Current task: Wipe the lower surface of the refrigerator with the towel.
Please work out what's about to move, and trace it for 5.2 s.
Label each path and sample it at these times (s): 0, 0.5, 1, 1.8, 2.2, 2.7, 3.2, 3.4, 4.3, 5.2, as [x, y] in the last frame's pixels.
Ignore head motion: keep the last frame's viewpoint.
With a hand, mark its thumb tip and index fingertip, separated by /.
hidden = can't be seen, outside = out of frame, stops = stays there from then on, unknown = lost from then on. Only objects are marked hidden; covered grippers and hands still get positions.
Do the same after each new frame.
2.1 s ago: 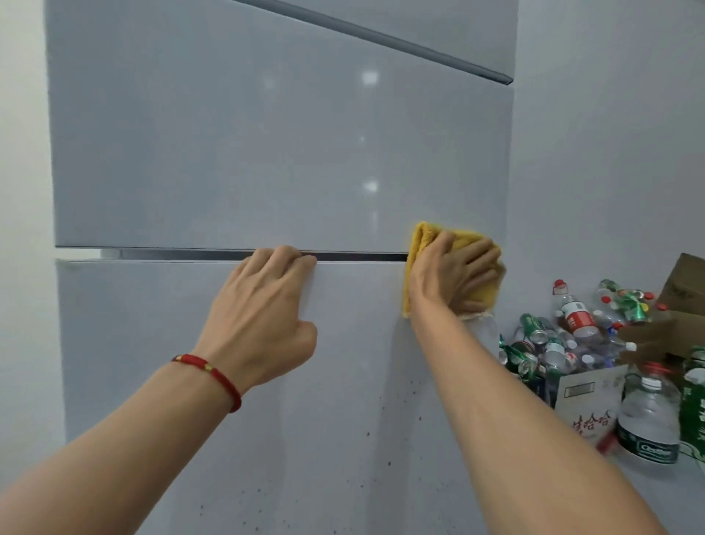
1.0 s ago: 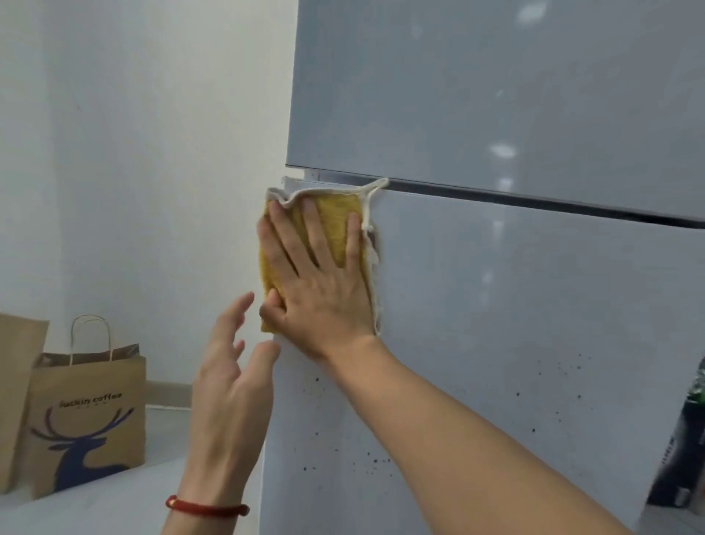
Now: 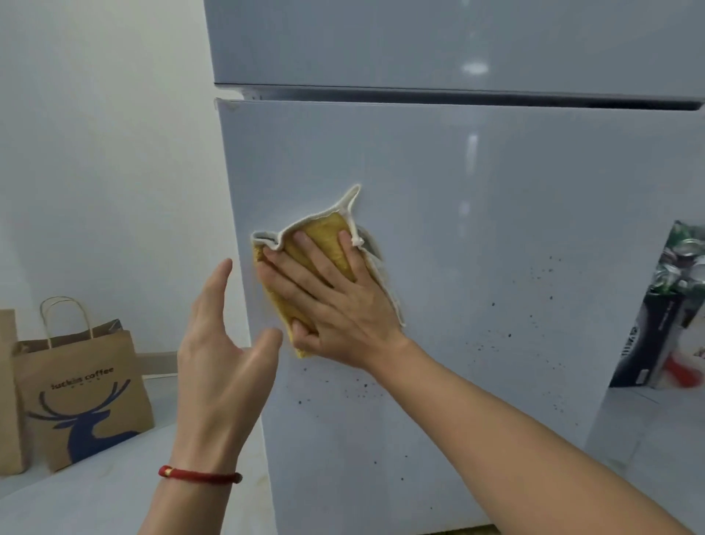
yellow towel with white trim: [325, 276] [602, 270] [589, 242] [433, 288] [268, 308] [458, 285] [304, 297] [441, 302] [446, 334] [488, 319]
left hand: [270, 329]/[228, 254] [337, 351]/[333, 261] [384, 371]/[388, 292] [244, 352]/[249, 323] [231, 347]/[220, 316] [285, 353]/[250, 289] [266, 342]/[230, 290] [274, 359]/[233, 291] [277, 379]/[232, 330] [306, 390]/[258, 335]
right hand: [301, 305]/[276, 255] [580, 253]/[633, 229] [552, 249]/[591, 196] [404, 274]/[456, 246] [239, 339]/[224, 288] [420, 280]/[477, 245] [278, 333]/[263, 274] [396, 318]/[435, 265] [409, 362]/[416, 306] [450, 316]/[505, 277]

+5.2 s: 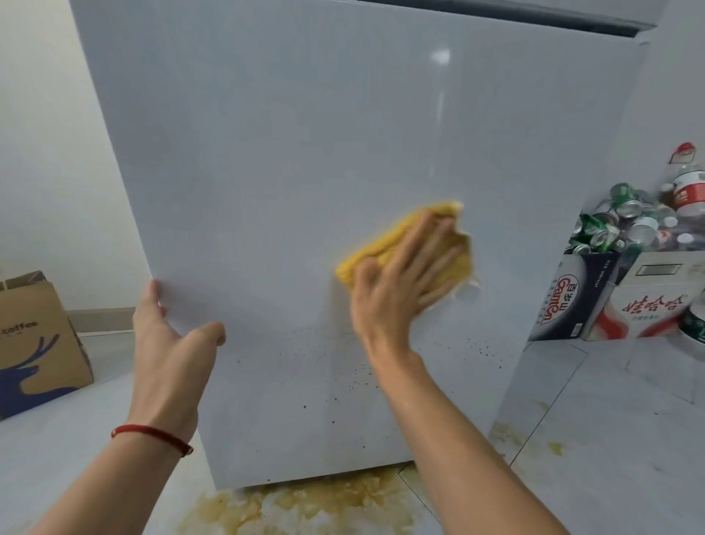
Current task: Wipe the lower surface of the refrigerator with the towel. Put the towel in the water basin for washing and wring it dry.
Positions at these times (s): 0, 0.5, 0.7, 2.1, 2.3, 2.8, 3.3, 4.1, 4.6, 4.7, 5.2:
yellow towel with white trim: [410, 259] [513, 281] [372, 266] hidden hidden hidden hidden hidden hidden hidden hidden
left hand: [215, 331]/[161, 274] [193, 325]/[137, 269] [187, 327]/[144, 278] unknown
right hand: [372, 257]/[430, 216] [498, 255]/[554, 248] [328, 266]/[380, 226] unknown

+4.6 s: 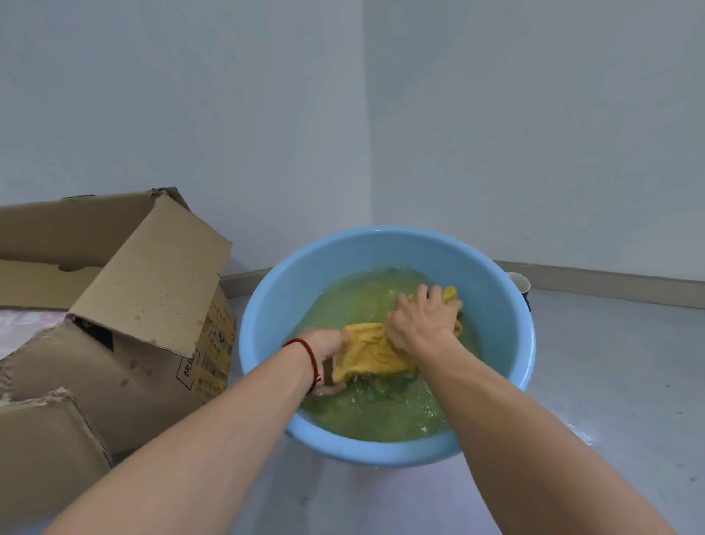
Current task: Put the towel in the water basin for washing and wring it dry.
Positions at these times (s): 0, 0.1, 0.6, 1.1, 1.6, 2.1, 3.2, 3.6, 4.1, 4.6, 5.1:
yellow towel with white trim: [383, 344] [377, 350] [380, 345] [380, 356] [379, 362] [380, 285] [401, 286] [378, 313] [372, 316] [364, 309] [368, 337]
left hand: [354, 340]/[353, 351] [349, 331]/[364, 350] [353, 343]/[352, 339] [371, 321]/[376, 341] [358, 330]/[372, 341] [387, 238]/[385, 245] [387, 285]/[396, 280] [363, 306]/[364, 307] [343, 337]/[351, 331] [338, 280]/[352, 283] [383, 362]/[381, 351]
right hand: [402, 308]/[409, 309] [392, 317]/[400, 328] [390, 304]/[405, 305] [357, 308]/[375, 322] [359, 315]/[369, 335] [421, 280]/[397, 257] [401, 237]/[364, 279] [372, 345]/[378, 339] [370, 333]/[371, 312] [351, 342]/[360, 334] [384, 326]/[387, 307]

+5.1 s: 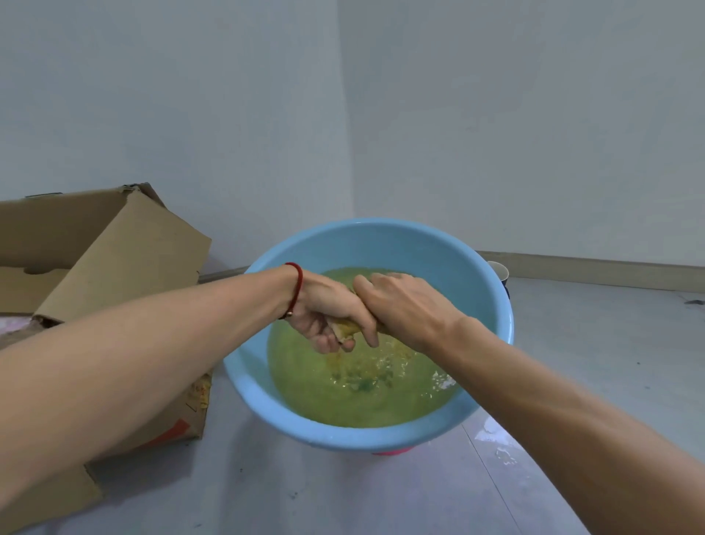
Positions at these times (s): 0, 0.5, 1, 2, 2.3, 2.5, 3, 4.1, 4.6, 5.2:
yellow towel with white trim: [352, 327] [363, 298] [368, 322] [406, 294] [641, 331] outside hidden hidden hidden hidden
left hand: [368, 350]/[365, 339] [354, 278]/[351, 278] [356, 332]/[350, 330] [421, 326]/[396, 316] [651, 315]/[622, 298] outside unknown
right hand: [368, 315]/[370, 296] [331, 291]/[329, 300] [380, 306]/[373, 298] [410, 303]/[409, 271] [611, 362]/[632, 336] outside unknown

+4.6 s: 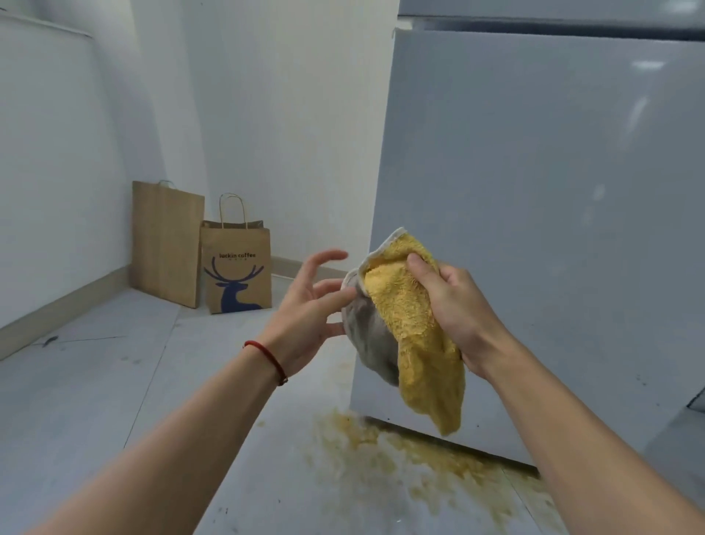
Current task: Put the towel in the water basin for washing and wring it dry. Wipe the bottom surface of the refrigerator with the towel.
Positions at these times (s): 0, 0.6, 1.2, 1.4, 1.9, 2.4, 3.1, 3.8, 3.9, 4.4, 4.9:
yellow towel with white trim: [405, 325] [379, 353] [407, 346] [386, 373] [380, 391] [396, 377] [475, 318] [559, 336] [544, 335] [574, 335] [563, 348]
left hand: [357, 291]/[349, 258] [369, 314]/[352, 305] [359, 285]/[346, 265] [348, 293]/[340, 302] [364, 360]/[343, 335] [371, 360]/[373, 364] [356, 332]/[360, 321] [378, 331]/[371, 303] [375, 318]/[361, 291] [395, 323]/[358, 301] [410, 348]/[379, 324]
right hand: [411, 251]/[389, 278] [390, 335]/[406, 319] [444, 300]/[418, 281] [399, 358]/[386, 343] [398, 368]/[400, 368] [420, 354]/[431, 353] [454, 323]/[484, 289] [527, 332]/[558, 308] [521, 323]/[558, 309] [539, 340]/[562, 308] [542, 332]/[591, 329]

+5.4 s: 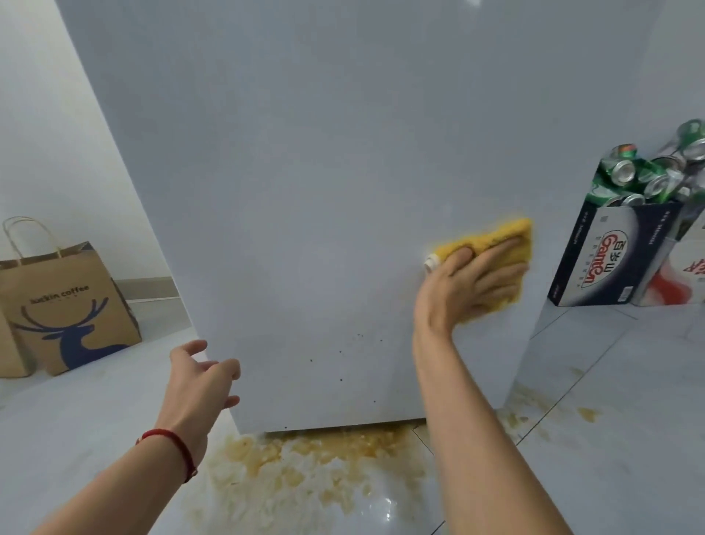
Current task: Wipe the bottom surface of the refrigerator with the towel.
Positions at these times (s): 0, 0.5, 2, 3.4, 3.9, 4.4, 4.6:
yellow towel with white trim: [485, 269] [541, 259] [259, 350] [248, 389] [380, 398] [270, 413] [233, 403]
left hand: [235, 371]/[209, 343] [252, 354]/[240, 326] [145, 428]/[140, 402] [120, 448]/[109, 420] [176, 430]/[171, 403] [133, 448]/[127, 419] [139, 443]/[133, 416]
right hand: [473, 251]/[516, 242] [529, 251]/[576, 243] [280, 369]/[233, 355] [260, 378]/[252, 373] [391, 385]/[383, 381] [288, 401]/[277, 409] [268, 396]/[250, 378]

